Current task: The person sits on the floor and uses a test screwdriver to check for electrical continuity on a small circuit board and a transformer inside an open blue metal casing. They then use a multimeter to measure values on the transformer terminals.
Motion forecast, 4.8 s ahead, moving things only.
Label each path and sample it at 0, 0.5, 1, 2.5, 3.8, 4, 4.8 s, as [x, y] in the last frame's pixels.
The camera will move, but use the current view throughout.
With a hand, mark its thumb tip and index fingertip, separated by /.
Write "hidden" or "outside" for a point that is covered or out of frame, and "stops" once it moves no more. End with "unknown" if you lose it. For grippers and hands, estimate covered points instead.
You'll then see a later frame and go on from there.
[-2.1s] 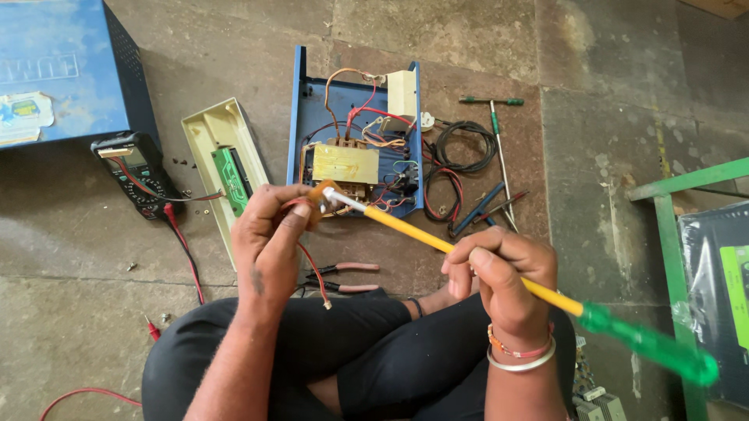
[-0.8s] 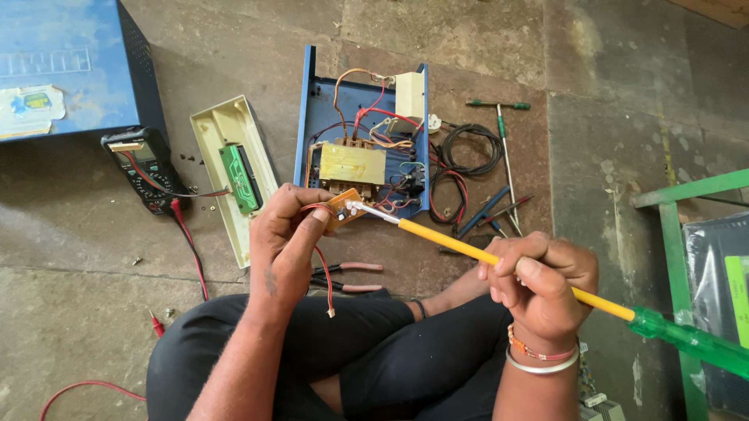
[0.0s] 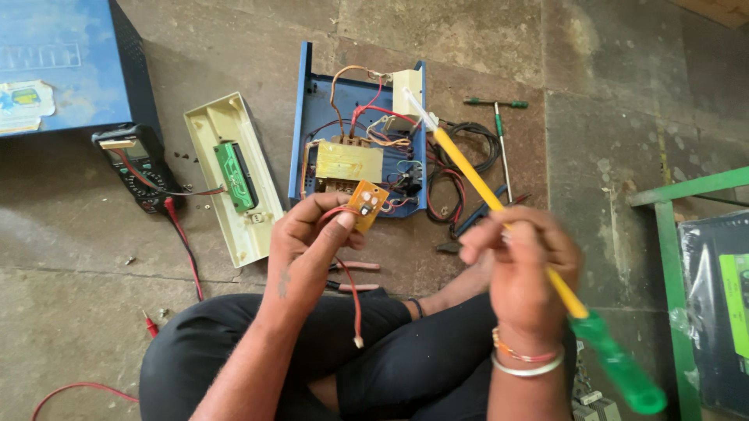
yellow screwdriver with green handle: [513, 228] [440, 251] [441, 247] [446, 256] [459, 251] stops
small orange circuit board with red wire: [365, 206] [402, 246] [409, 256] [455, 286] [476, 287] stops
left hand: [348, 217]/[355, 201] [395, 270]/[390, 252] [408, 281]/[396, 270] [438, 299]/[421, 295] [418, 291]/[415, 286] [420, 298]/[415, 286] [430, 289]/[424, 301]
right hand: [512, 229]/[492, 222] [410, 265]/[412, 240] [428, 276]/[426, 248] [461, 305]/[437, 282] [494, 308]/[465, 291] [494, 312]/[466, 289] [490, 308]/[461, 286]

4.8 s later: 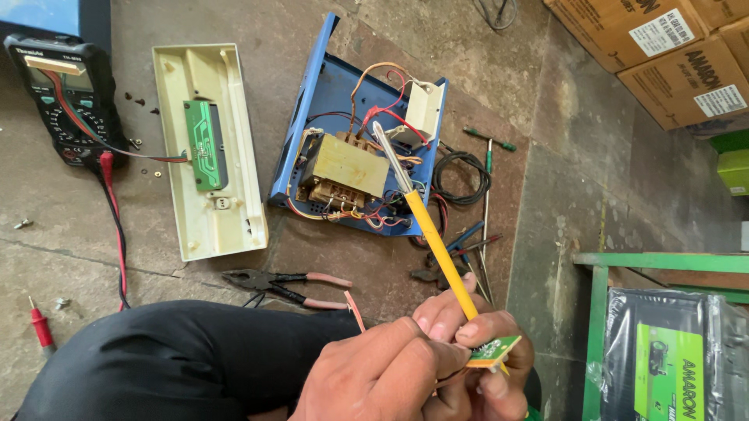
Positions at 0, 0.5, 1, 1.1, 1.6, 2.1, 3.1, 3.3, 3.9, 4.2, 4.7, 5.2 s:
left hand: [451, 351]/[445, 365] [452, 349]/[440, 359] [448, 360]/[448, 350] [445, 355]/[446, 354] [450, 361]/[446, 349] [449, 360]/[445, 349] [447, 360]/[445, 348] [443, 357]/[440, 348] [448, 360]/[440, 351] [445, 358]/[442, 349] [444, 357]/[439, 347] [444, 358]/[447, 348]
right hand: [496, 374]/[462, 341] [495, 373]/[465, 337] [494, 375]/[464, 338] [494, 375]/[462, 338] [490, 372]/[459, 335] [490, 374]/[463, 334] [487, 372]/[459, 336] [487, 371]/[460, 334] [487, 372]/[458, 334] [481, 366]/[455, 333] [486, 370]/[461, 331] [486, 374]/[462, 334]

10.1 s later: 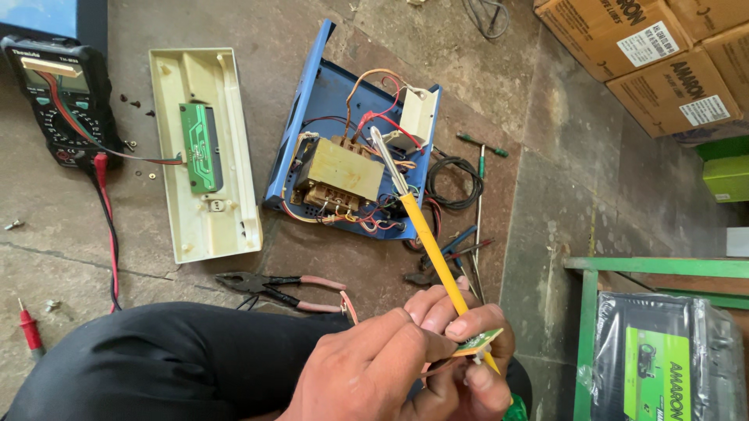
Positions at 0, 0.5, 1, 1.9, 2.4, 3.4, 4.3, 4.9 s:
small orange circuit board with red wire: [476, 343] [475, 342] [476, 341] [473, 339] [468, 340] [466, 341] [468, 339] [456, 332]
right hand: [480, 372]/[453, 334] [476, 371]/[451, 334] [476, 367]/[452, 333] [475, 369]/[449, 332] [472, 365]/[449, 330] [473, 368]/[449, 331] [474, 365]/[448, 329] [461, 358]/[435, 326]

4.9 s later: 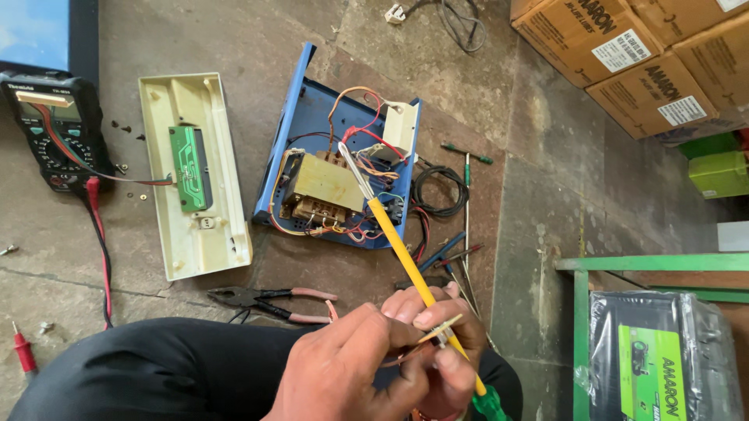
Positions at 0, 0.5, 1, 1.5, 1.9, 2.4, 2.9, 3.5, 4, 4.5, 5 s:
yellow screwdriver with green handle: [426, 296] [430, 265] [521, 269] [494, 272] [485, 269] [454, 252] [454, 280] [387, 239] [388, 267] [385, 288] [423, 304]
small orange circuit board with red wire: [440, 329] [413, 246] [521, 223] [475, 237] [469, 232] [431, 230] [271, 399] [282, 383] [289, 373] [293, 367] [298, 362]
left hand: [420, 358]/[407, 342] [378, 283]/[380, 262] [306, 291]/[317, 265] [268, 236]/[275, 216] [249, 216]/[264, 184] [282, 241]/[303, 207] [369, 296]/[381, 272] [369, 277]/[377, 265] [361, 277]/[379, 257] [346, 267]/[364, 260] [300, 235]/[314, 214]
right hand: [445, 354]/[421, 324] [427, 255]/[410, 246] [531, 229]/[511, 221] [491, 236]/[475, 234] [481, 239]/[467, 233] [442, 233]/[432, 225] [442, 253]/[420, 264] [369, 241]/[359, 233] [372, 260]/[361, 256] [380, 274]/[366, 274] [434, 286]/[422, 299]

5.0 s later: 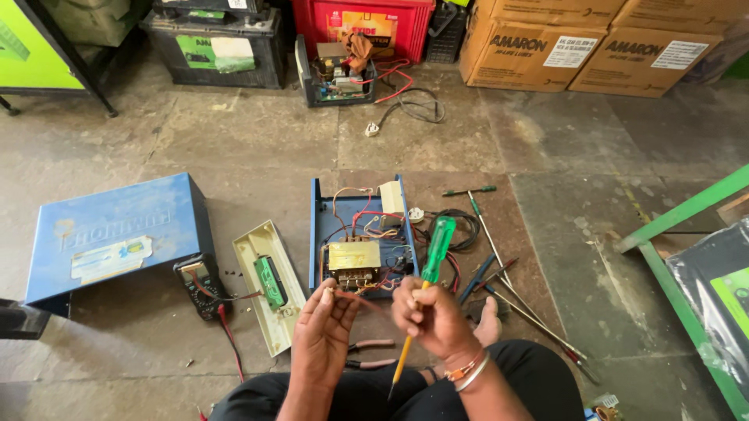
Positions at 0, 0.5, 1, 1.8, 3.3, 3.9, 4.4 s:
yellow screwdriver with green handle: [418, 309] [414, 310] [430, 304] [437, 309] [413, 311] stops
small orange circuit board with red wire: [349, 386] [349, 380] [353, 350] [360, 306] [372, 302] stops
left hand: [325, 297]/[333, 281] [327, 298]/[335, 283] [301, 292]/[316, 290] [376, 320]/[348, 266] [366, 309]/[366, 289] [366, 310]/[369, 287] [380, 320]/[370, 290]
right hand: [417, 291]/[418, 306] [384, 300]/[373, 303] [417, 297]/[404, 301] [400, 292]/[394, 286] [387, 308]/[380, 298] stops

